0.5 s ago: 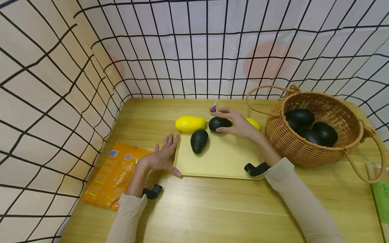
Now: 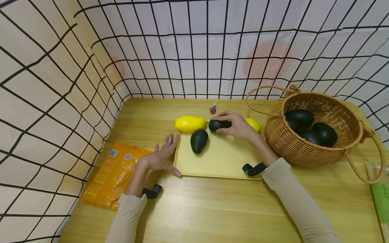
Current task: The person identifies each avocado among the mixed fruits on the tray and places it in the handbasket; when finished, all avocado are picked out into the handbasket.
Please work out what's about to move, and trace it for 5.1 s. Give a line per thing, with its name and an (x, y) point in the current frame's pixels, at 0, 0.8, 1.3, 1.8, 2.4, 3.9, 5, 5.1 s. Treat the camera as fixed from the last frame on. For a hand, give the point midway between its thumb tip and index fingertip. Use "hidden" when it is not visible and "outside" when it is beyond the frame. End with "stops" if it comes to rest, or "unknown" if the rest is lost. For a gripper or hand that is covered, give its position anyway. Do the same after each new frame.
dark green avocado: (220, 125) (224, 122) (254, 109) (311, 105) (328, 114) (319, 122) stops
right hand: (216, 126) (221, 121) (251, 107) (309, 101) (326, 109) (303, 108) (197, 145) (197, 146)

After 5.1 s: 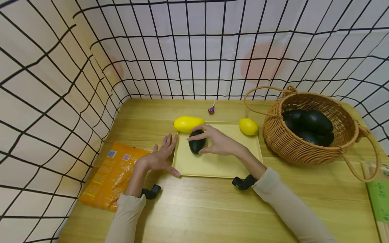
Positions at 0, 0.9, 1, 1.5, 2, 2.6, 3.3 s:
dark green avocado: (197, 141) (198, 146) (199, 146) (207, 143) (249, 121) (303, 110) hidden
right hand: (196, 146) (197, 150) (197, 150) (206, 147) (250, 123) (302, 109) unknown

